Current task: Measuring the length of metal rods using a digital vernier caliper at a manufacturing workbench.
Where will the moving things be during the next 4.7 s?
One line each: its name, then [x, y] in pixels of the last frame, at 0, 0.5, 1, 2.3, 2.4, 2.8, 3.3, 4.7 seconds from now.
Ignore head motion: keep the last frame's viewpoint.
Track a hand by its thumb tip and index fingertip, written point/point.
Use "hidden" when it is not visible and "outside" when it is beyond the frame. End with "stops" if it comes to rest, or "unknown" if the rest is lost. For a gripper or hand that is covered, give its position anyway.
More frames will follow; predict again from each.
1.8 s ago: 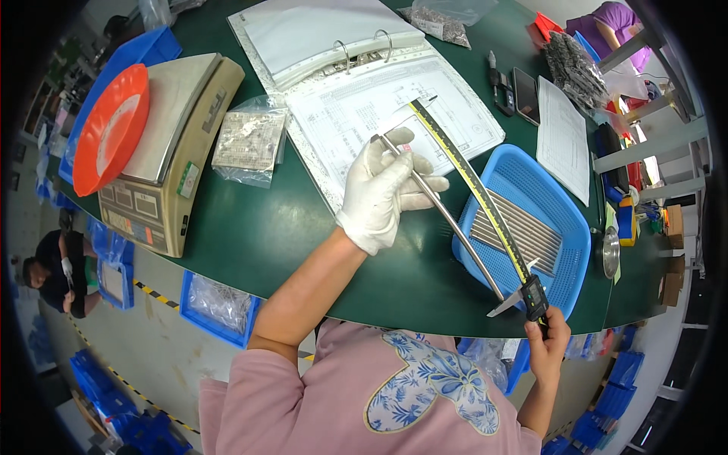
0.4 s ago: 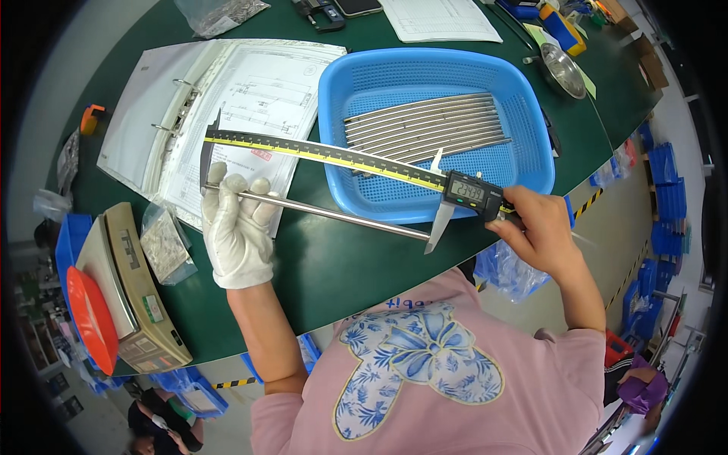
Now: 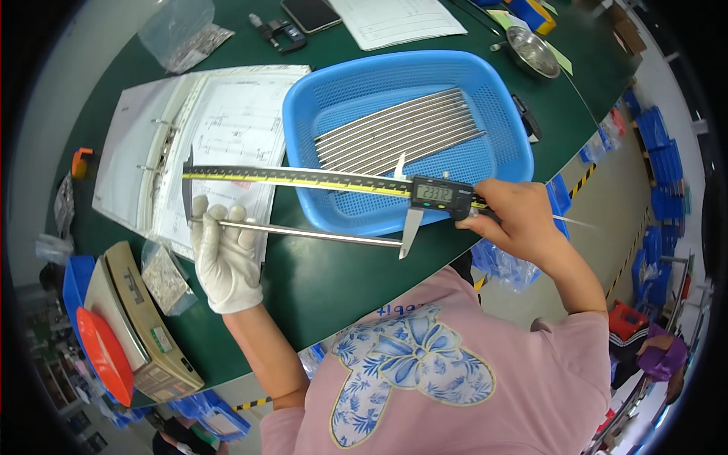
digital vernier caliper: [358, 183] [353, 182] [351, 178] [553, 57] [564, 61] [568, 58] hidden [355, 124]
steel rod: [296, 232] [293, 228] [304, 229] [330, 123] [363, 108] hidden hidden hidden
left hand: [204, 224]/[202, 198] [203, 218]/[208, 190] [221, 221]/[223, 195] [268, 31]/outside [389, 8]/outside [428, 95]/[424, 89] [489, 105]/[481, 98] [218, 193]/[225, 176]
right hand: [463, 225]/[484, 204] [457, 220]/[476, 198] [466, 221]/[488, 199] [573, 172]/[577, 165] [582, 178]/[582, 173] [583, 195]/[584, 192] unknown

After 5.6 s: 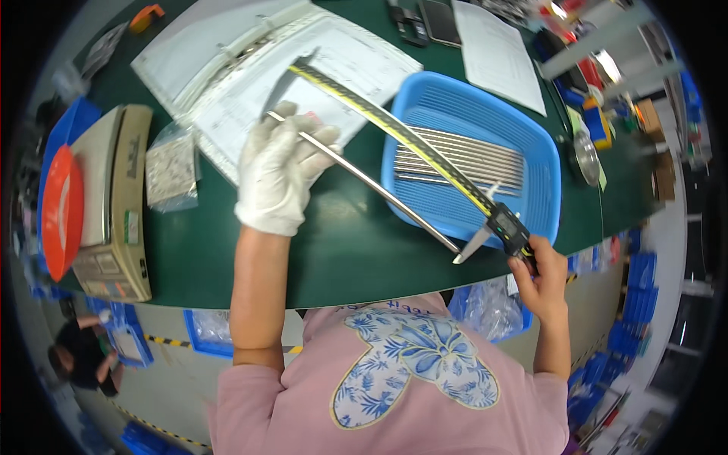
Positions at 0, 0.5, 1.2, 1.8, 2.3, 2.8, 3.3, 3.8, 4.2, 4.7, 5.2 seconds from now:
digital vernier caliper: [423, 148] [423, 174] [419, 175] [415, 176] [412, 178] [376, 198] [357, 208] [360, 208] [364, 189] [374, 238] [393, 247]
steel rod: [366, 180] [357, 191] [345, 189] [360, 193] [359, 195] [330, 223] [310, 228] [312, 232] [298, 228] [268, 214] [280, 210]
left hand: [289, 122]/[291, 107] [277, 127]/[282, 111] [271, 125]/[277, 108] [286, 131]/[290, 121] [285, 134]/[291, 120] [274, 194]/[296, 180] [279, 215]/[291, 194] [262, 205]/[261, 178] [236, 198]/[227, 172] [207, 187]/[202, 163] [210, 181]/[216, 157]
right hand: [510, 259]/[524, 245] [499, 268]/[515, 250] [488, 261]/[508, 256] [490, 264]/[511, 256] [488, 266]/[511, 258] [478, 276]/[504, 262] [464, 275]/[492, 259] [464, 274]/[491, 257] [478, 274]/[497, 257] [525, 291]/[543, 254] [526, 287]/[547, 253]

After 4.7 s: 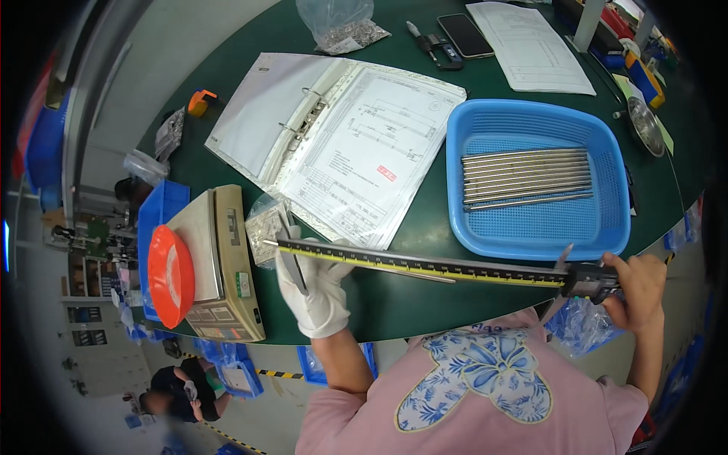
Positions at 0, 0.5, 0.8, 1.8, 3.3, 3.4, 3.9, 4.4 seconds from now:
digital vernier caliper: [453, 270] [469, 275] [493, 266] [552, 155] [500, 182] [484, 188] [486, 177] [490, 178]
steel rod: [358, 263] [368, 259] [410, 269] [443, 250] [447, 247] [431, 248] [437, 252] [441, 251]
left hand: [302, 250]/[294, 230] [303, 247]/[305, 223] [344, 244]/[350, 225] [383, 225]/[348, 199] [381, 224]/[353, 200] [366, 226]/[339, 202] [373, 228]/[342, 203] [377, 228]/[345, 203]
right hand: [597, 298]/[612, 255] [597, 294]/[614, 254] [588, 283]/[603, 247] [630, 230]/[657, 225] [608, 252]/[613, 205] stops

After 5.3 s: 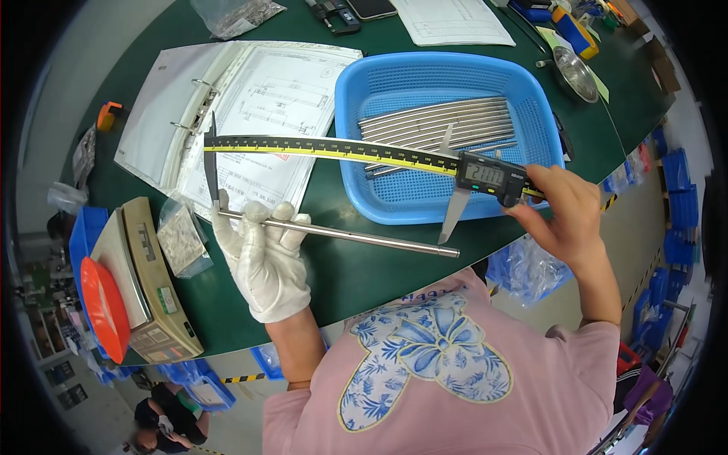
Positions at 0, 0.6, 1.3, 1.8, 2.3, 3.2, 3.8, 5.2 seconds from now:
digital vernier caliper: [384, 156] [364, 129] [379, 139] [369, 148] [374, 153] [369, 154] [373, 157] [367, 162]
steel rod: [339, 234] [332, 231] [333, 232] [334, 237] [327, 234] [326, 233] [324, 234] [322, 239]
left hand: [247, 224]/[219, 193] [247, 222]/[218, 198] [249, 224]/[219, 198] [240, 232]/[209, 203] [236, 230]/[201, 204] [235, 229]/[205, 200] [236, 230]/[208, 198] [232, 238]/[207, 208]
right hand: [514, 206]/[526, 161] [520, 192]/[524, 150] [523, 198]/[527, 163] [520, 200]/[531, 169] [520, 200]/[525, 157] [512, 199]/[525, 167] [502, 201]/[520, 174] [501, 203]/[514, 172]

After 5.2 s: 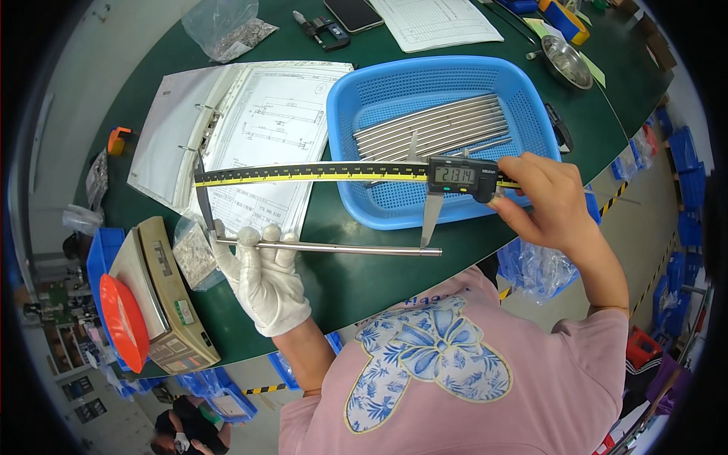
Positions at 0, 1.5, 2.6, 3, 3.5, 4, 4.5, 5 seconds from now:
digital vernier caliper: [362, 172] [362, 171] [369, 173] [368, 174] [462, 14] [594, 97] [588, 104] [599, 88]
steel rod: [326, 248] [327, 246] [328, 245] [333, 244] [259, 236] hidden hidden hidden
left hand: [242, 251]/[217, 224] [244, 248]/[215, 224] [246, 244]/[221, 220] [253, 240]/[231, 223] [175, 265]/[142, 247] [466, 91]/[493, 80] [507, 134]/[501, 135] [496, 134]/[503, 118]
right hand: [496, 200]/[505, 169] [495, 200]/[506, 170] [490, 211]/[496, 172] [491, 205]/[497, 170] [562, 152]/[571, 128] [603, 224]/[612, 214] [599, 227]/[607, 219] [608, 212]/[613, 202]

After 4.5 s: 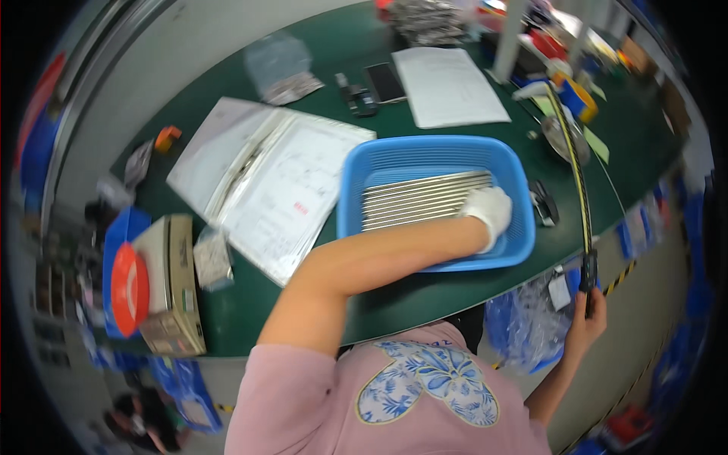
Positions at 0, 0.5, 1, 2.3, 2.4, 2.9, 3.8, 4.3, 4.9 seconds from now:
digital vernier caliper: [578, 176] [586, 160] [434, 156] [384, 183] [381, 184] [370, 196] [370, 200] stops
steel rod: hidden hidden [330, 235] [337, 236] [334, 238] [335, 246] [333, 246] stops
left hand: [496, 207]/[492, 208] [475, 205]/[485, 191] [271, 215]/[275, 205] [291, 214]/[291, 204] [282, 215]/[282, 205] [275, 219]/[274, 207] [274, 220]/[272, 207] stops
right hand: [580, 294]/[590, 287] [588, 279]/[595, 269] [523, 249]/[534, 226] [469, 228]/[475, 206] [467, 229]/[472, 205] [460, 238]/[464, 214] [451, 239]/[463, 220] [448, 245]/[460, 221] [448, 244]/[457, 221]

